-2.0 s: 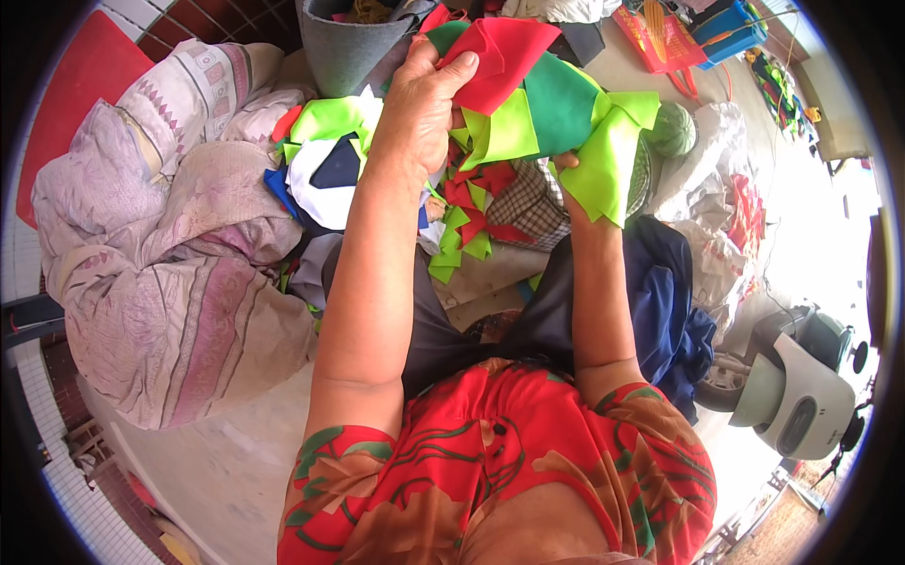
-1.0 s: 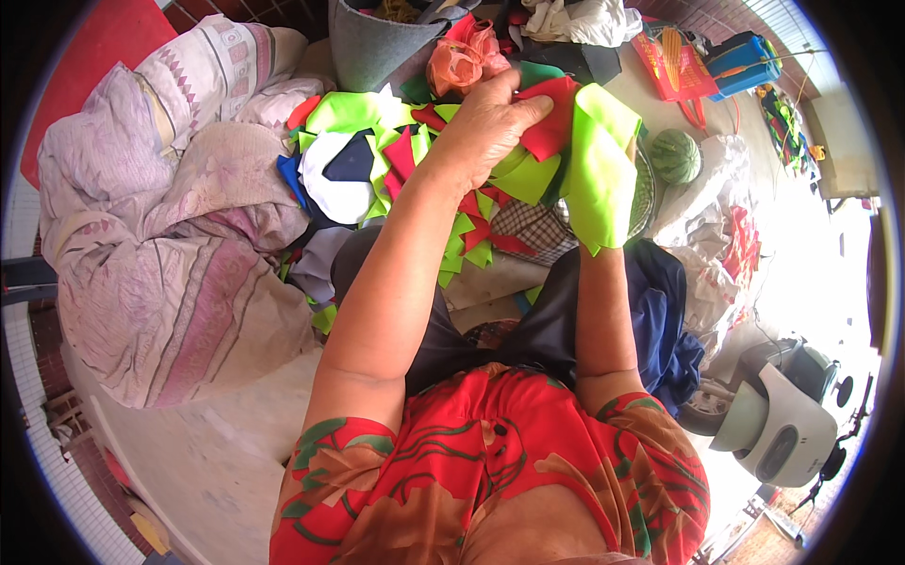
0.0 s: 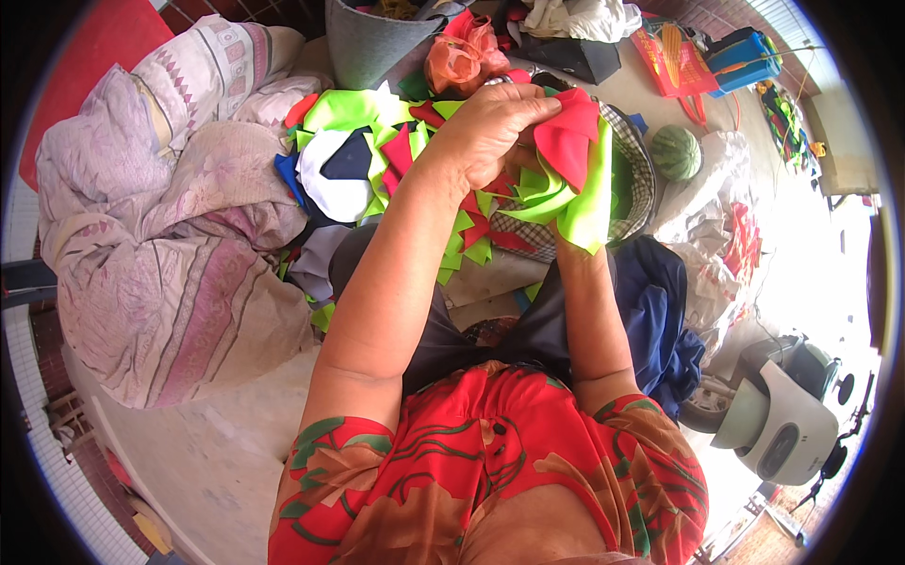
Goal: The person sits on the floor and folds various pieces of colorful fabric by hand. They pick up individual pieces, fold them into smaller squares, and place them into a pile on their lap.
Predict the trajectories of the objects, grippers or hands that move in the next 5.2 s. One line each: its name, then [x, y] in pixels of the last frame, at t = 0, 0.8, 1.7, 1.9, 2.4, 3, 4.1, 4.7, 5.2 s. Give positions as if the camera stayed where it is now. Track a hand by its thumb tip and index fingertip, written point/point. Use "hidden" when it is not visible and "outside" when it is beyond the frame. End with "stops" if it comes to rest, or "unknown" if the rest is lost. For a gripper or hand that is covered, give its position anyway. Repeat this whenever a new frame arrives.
red, green and lime fabric bunch: [568, 161] [574, 156] [665, 139] [631, 126] hidden hidden hidden hidden hidden
navy and lime fabric bunch: [348, 158] [348, 158] [348, 158] [348, 158] [348, 158] [361, 155] [562, 84] [554, 131] [553, 141]
left hand: [557, 99]/[569, 102] [561, 121]/[572, 97] [526, 79]/[512, 73] [526, 77]/[516, 74] [573, 114]/[564, 115] [575, 124]/[564, 126] [568, 127]/[537, 43] [532, 83]/[544, 82] [524, 63]/[531, 75]
right hand: [609, 129]/[564, 106] [616, 129]/[585, 105] [658, 115]/[650, 104] [624, 127]/[635, 108] [462, 165]/[462, 146] [386, 175]/[376, 158] [588, 86]/[573, 66] [547, 139]/[563, 107] [579, 163]/[622, 130]

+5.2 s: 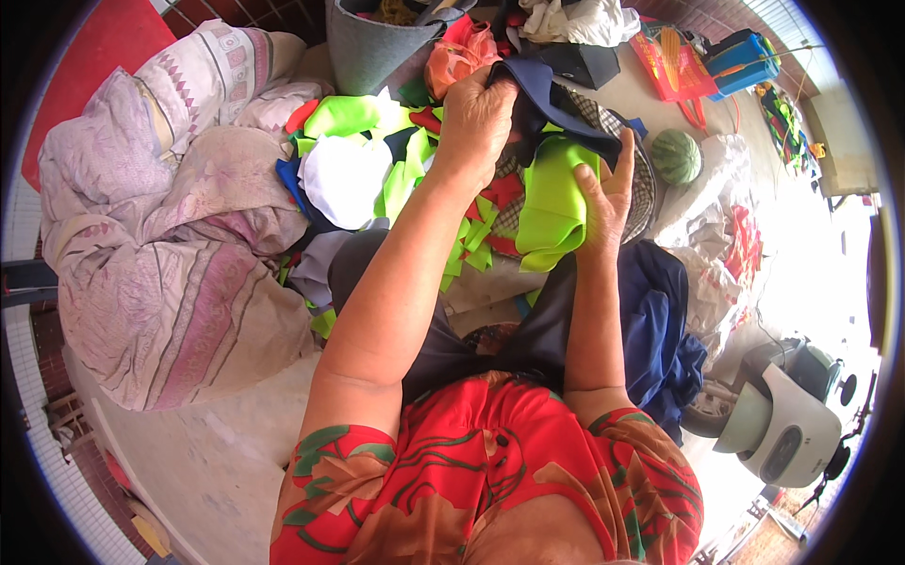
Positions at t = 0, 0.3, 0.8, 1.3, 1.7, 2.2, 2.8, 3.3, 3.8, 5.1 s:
navy and lime fabric bunch: [552, 144] [535, 162] [531, 203] [577, 198] [603, 203] [589, 181] [580, 179] [600, 207] [617, 184] [597, 230]
left hand: [522, 66]/[530, 78] [546, 93]/[540, 88] [537, 152]/[535, 137] [557, 97]/[535, 110] [611, 173]/[607, 163] [570, 152]/[563, 116] [571, 137]/[570, 119] [599, 182]/[593, 150] [586, 147]/[598, 132] [583, 186]/[597, 192]
right hand: [579, 167]/[621, 134] [538, 181]/[585, 130] [531, 179]/[530, 155] [614, 172]/[599, 146] [665, 187]/[636, 151] [642, 165]/[664, 138] [621, 186]/[624, 162] [650, 182]/[658, 148] [648, 160]/[657, 138] [547, 237]/[620, 173]

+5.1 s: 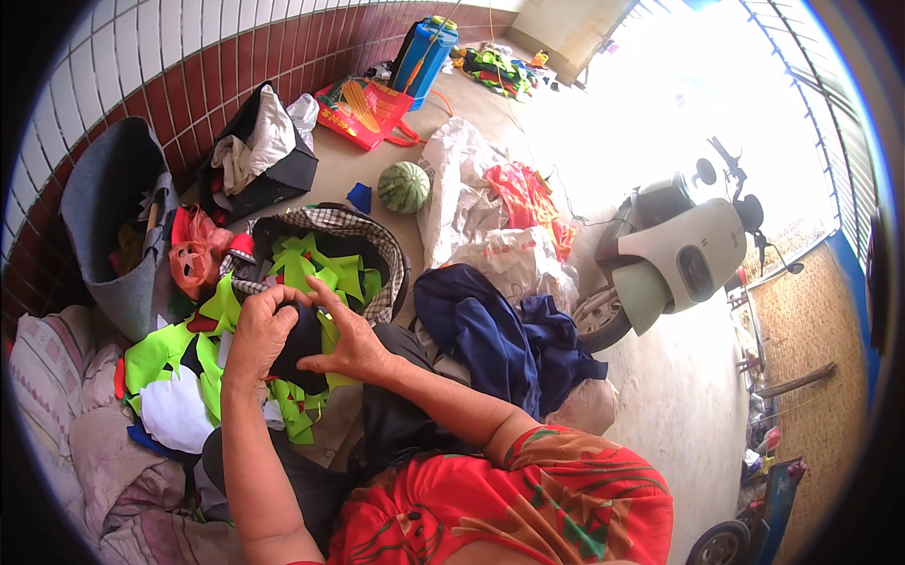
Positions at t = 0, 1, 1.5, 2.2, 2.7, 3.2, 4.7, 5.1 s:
navy and lime fabric bunch: [304, 346] [324, 347] [324, 346] [314, 356] [318, 361] [316, 369] [314, 302] [332, 236]
left hand: [292, 312]/[306, 306] [320, 323]/[307, 305] [320, 321]/[312, 314] [297, 291]/[307, 284] [301, 300]/[310, 295] [306, 315]/[303, 305] [226, 286]/[223, 285] [197, 278]/[199, 280]
right hand: [302, 367]/[313, 276] [339, 297]/[342, 296] [334, 303]/[332, 294] [320, 311]/[321, 279] [327, 318]/[320, 282] [322, 322]/[306, 289] [319, 271]/[323, 248] [332, 198]/[343, 177]

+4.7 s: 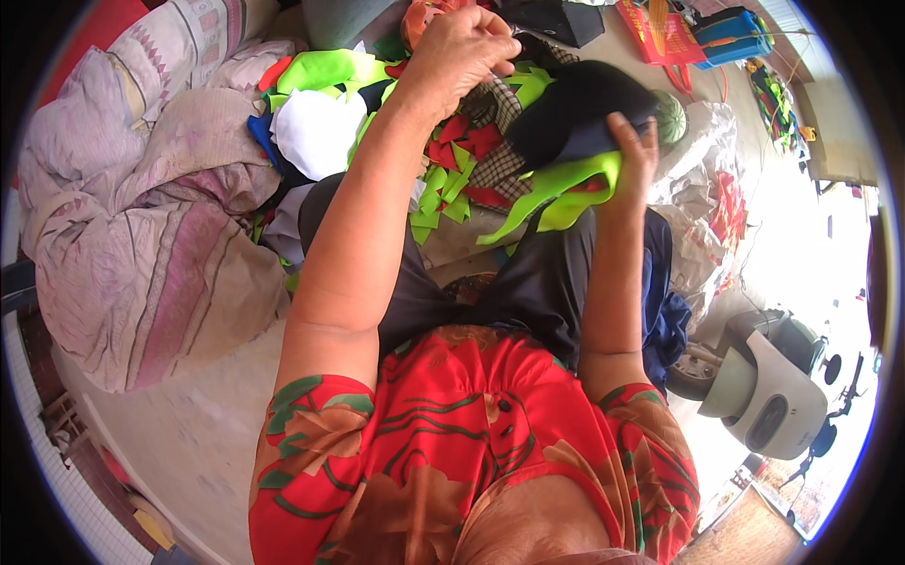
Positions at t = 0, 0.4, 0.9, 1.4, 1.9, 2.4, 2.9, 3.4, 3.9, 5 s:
navy and lime fabric bunch: [577, 134] [604, 98] hidden hidden hidden hidden hidden hidden hidden hidden
white, lime and navy fabric bunch: [317, 133] [317, 133] [317, 133] [323, 134] [346, 120] [394, 44] [517, 28] [548, 30] [542, 32] [542, 50]
long lime fabric strip: hidden hidden hidden hidden hidden [351, 152] [394, 140] [471, 124] [496, 90] [453, 93]
left hand: [523, 47]/[512, 44] [497, 16]/[493, 20] [561, 82]/[562, 90] [553, 66]/[551, 79] [548, 60]/[547, 76] [537, 61]/[538, 64] [459, 0]/outside [527, 11]/[534, 7] [502, 23]/[502, 10] outside
right hand: [610, 116]/[624, 102] [633, 71]/[649, 65] [439, 118]/[445, 99] [346, 154]/[354, 113] [378, 120]/[370, 111] [420, 73]/[411, 65] [571, 33]/[542, 7] [546, 28]/outside [663, 91]/[613, 45] [643, 85]/[641, 77]

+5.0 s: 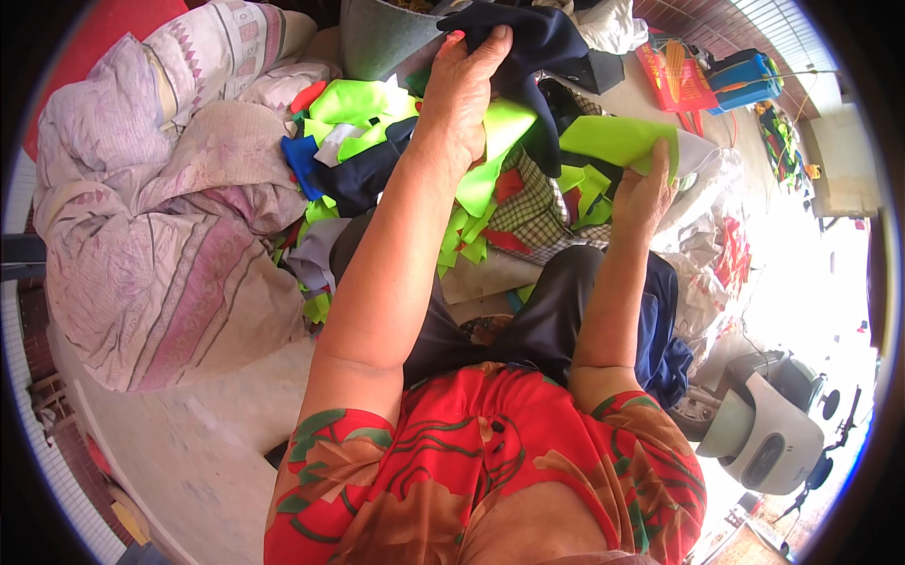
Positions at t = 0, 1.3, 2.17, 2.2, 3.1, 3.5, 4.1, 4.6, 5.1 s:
white, lime and navy fabric bunch: [580, 113] [665, 137] hidden hidden hidden hidden hidden hidden hidden
long lime fabric strip: [495, 148] [502, 159] [522, 138] [533, 133] hidden hidden hidden hidden hidden
navy fabric piece: [362, 172] [362, 172] [362, 172] [362, 172] [362, 172] [362, 172] [367, 186] [387, 187] [558, 72]
white fabric piece: hidden hidden hidden hidden hidden hidden [380, 131] [391, 161] [647, 55]
lime fabric piece: hidden hidden hidden hidden hidden hidden [398, 146] [440, 140] [632, 67]
left hand: [516, 27]/[527, 31] [526, 42]/[534, 76] [458, 14]/[484, 33] [455, 14]/[480, 33] [582, 142]/[572, 145] [588, 156]/[580, 148] [583, 149]/[575, 143] [576, 140]/[567, 132] [562, 77]/[550, 88]
right hand: [663, 144]/[661, 135] [725, 130]/[718, 126] [557, 155]/[550, 141] [578, 149]/[570, 135] [509, 165]/[508, 151] [402, 168]/[416, 139] [403, 170]/[412, 159] [450, 166]/[447, 149] [618, 99]/[623, 80]

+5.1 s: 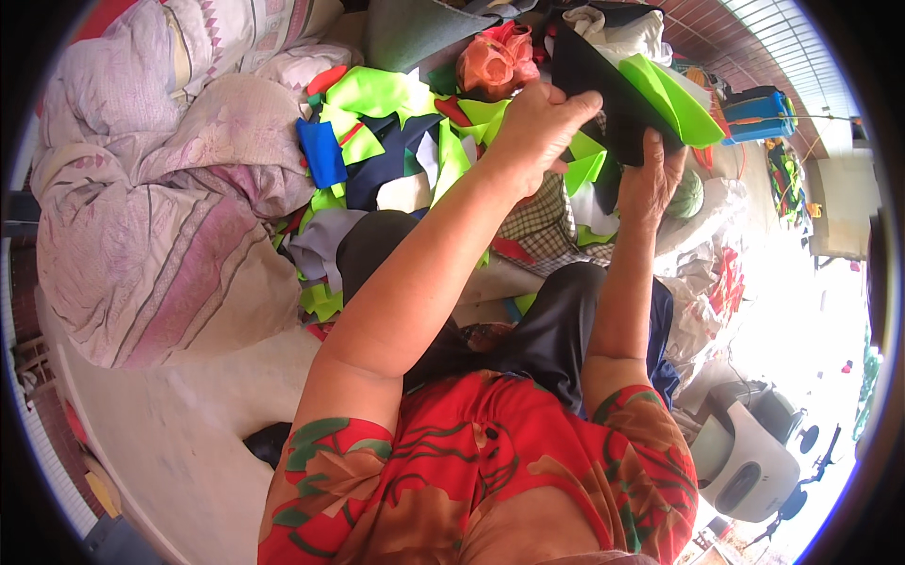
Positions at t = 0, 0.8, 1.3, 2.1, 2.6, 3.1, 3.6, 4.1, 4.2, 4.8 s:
navy fabric piece: [608, 99] [557, 77] [587, 87] [616, 82] [636, 80] [615, 88] [597, 95] [600, 112] [601, 114] [604, 131]
white fabric piece: [684, 90] [629, 135] [686, 148] [539, 119] [577, 136] [565, 102] [723, 169] [562, 97] [564, 97] [659, 141]
lime fabric piece: [667, 99] hidden hidden [603, 115] [728, 154] [601, 173] [742, 213] [556, 175] [558, 175] [671, 157]
small lime fabric piece: hidden [565, 183] [581, 179] [578, 221] [576, 230] [563, 207] [583, 175] [535, 190] [536, 190] [709, 173]
left hand: [604, 100]/[585, 107] [595, 122]/[598, 92] [572, 118]/[564, 117] [602, 125]/[601, 73] [576, 99]/[596, 85] [605, 118]/[606, 103] [574, 121]/[584, 103] [569, 78]/[586, 86] [570, 81]/[583, 85] [578, 90]/[592, 95]
right hand: [650, 129]/[656, 110] [612, 164]/[622, 134] [725, 186]/[713, 154] [612, 187]/[650, 107] [713, 188]/[718, 160] [586, 175]/[603, 134] [729, 201]/[730, 176] [556, 178]/[582, 126] [556, 177]/[580, 129] [650, 173]/[677, 155]

